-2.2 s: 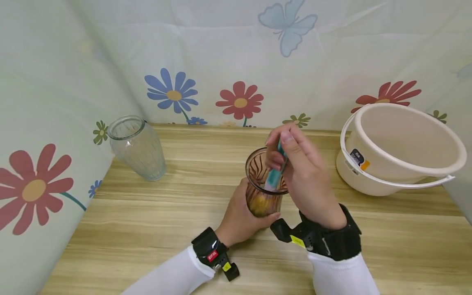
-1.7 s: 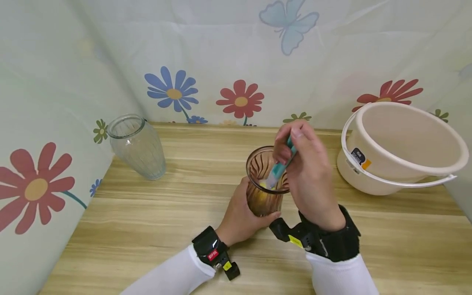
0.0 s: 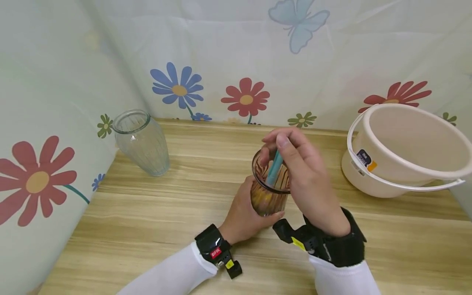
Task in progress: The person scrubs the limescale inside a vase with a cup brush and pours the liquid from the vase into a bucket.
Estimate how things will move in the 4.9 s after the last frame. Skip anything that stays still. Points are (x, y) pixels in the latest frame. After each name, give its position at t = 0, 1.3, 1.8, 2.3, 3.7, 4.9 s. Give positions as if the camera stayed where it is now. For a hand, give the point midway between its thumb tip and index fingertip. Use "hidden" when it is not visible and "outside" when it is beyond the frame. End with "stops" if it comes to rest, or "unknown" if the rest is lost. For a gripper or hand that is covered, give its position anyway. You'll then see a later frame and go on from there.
cup brush with yellow sponge head and teal handle: (272, 177) (287, 174) (277, 177) (279, 179) (277, 179) (291, 172)
right hand: (274, 141) (317, 139) (279, 144) (276, 147) (277, 150) (313, 128)

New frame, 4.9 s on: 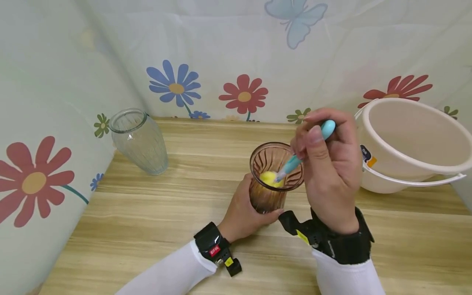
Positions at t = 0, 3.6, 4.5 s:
cup brush with yellow sponge head and teal handle: (288, 169) hidden (335, 176)

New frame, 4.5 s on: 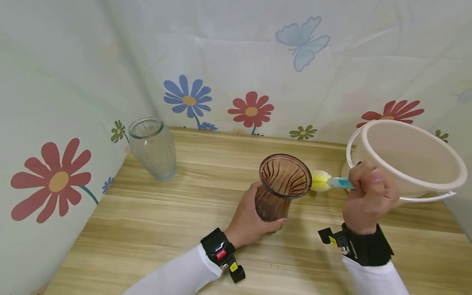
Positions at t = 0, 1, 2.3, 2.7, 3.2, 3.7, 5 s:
cup brush with yellow sponge head and teal handle: (339, 183) (347, 207) (339, 199) stops
right hand: (369, 181) (369, 216) (356, 219) (329, 205) (276, 191) (267, 197) (269, 199)

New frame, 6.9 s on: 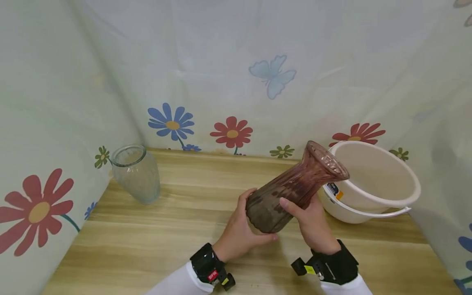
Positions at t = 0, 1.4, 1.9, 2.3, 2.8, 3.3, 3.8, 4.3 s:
brown ribbed glass vase: (293, 190) (341, 162) (346, 158) (346, 158) (343, 159) (342, 164) (333, 167) (314, 168)
left hand: (270, 209) (309, 163) (320, 155) (325, 156) (322, 160) (312, 168) (292, 176) (281, 181)
right hand: (287, 186) (349, 152) (352, 152) (354, 150) (352, 151) (348, 152) (332, 156) (307, 162)

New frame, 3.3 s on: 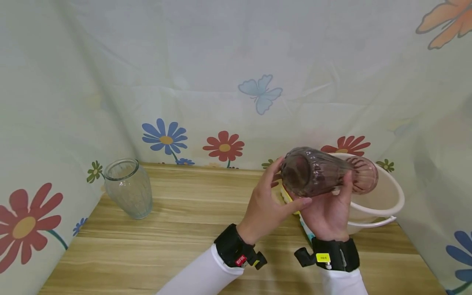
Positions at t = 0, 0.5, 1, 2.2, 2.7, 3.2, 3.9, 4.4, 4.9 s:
brown ribbed glass vase: (326, 173) (319, 176) (301, 178) (255, 193) (247, 192) (239, 188) (229, 185) (206, 176) (194, 170)
left hand: (299, 177) (280, 185) (270, 191) (258, 196) (253, 194) (245, 190) (236, 186) (215, 174) (202, 167)
right hand: (332, 161) (317, 166) (295, 172) (251, 191) (255, 197) (247, 204) (236, 205) (220, 203) (208, 195)

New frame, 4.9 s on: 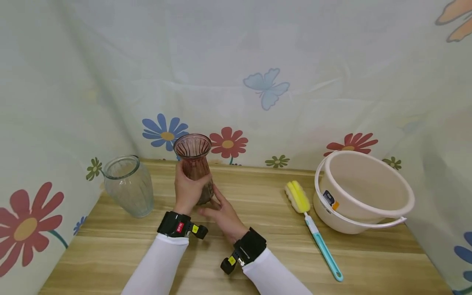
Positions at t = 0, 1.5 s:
brown ribbed glass vase: (196, 168) (186, 158)
left hand: (205, 165) (193, 156)
right hand: (211, 194) (197, 180)

